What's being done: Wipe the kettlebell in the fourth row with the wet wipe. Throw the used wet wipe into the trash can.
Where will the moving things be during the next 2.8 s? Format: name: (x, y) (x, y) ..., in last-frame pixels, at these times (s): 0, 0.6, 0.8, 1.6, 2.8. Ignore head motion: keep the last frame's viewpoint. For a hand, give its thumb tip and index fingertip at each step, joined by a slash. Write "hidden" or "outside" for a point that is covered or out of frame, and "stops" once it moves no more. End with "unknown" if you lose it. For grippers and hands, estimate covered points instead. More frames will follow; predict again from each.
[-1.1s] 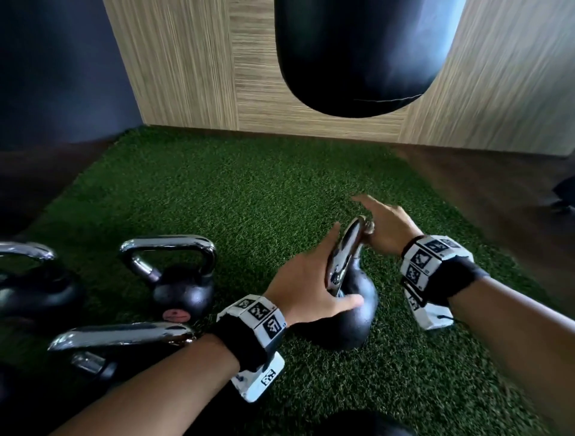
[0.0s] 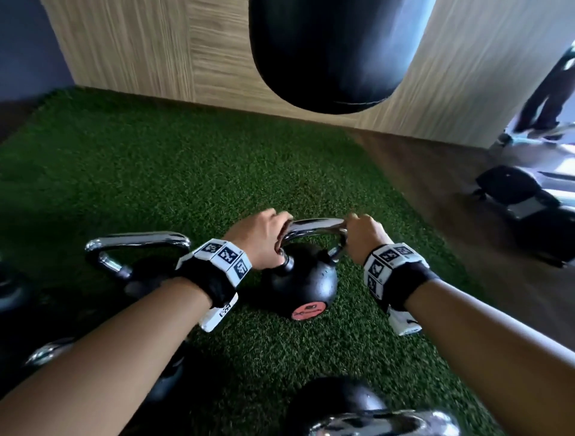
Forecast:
black kettlebell with chrome handle: (304, 272) (322, 258) (322, 258) (322, 258) hidden
white wet wipe: hidden (489, 192) outside hidden hidden
left hand: (287, 259)/(288, 220) (373, 216)/(372, 202) outside unknown
right hand: (351, 236)/(351, 227) (497, 188)/(476, 193) outside unknown

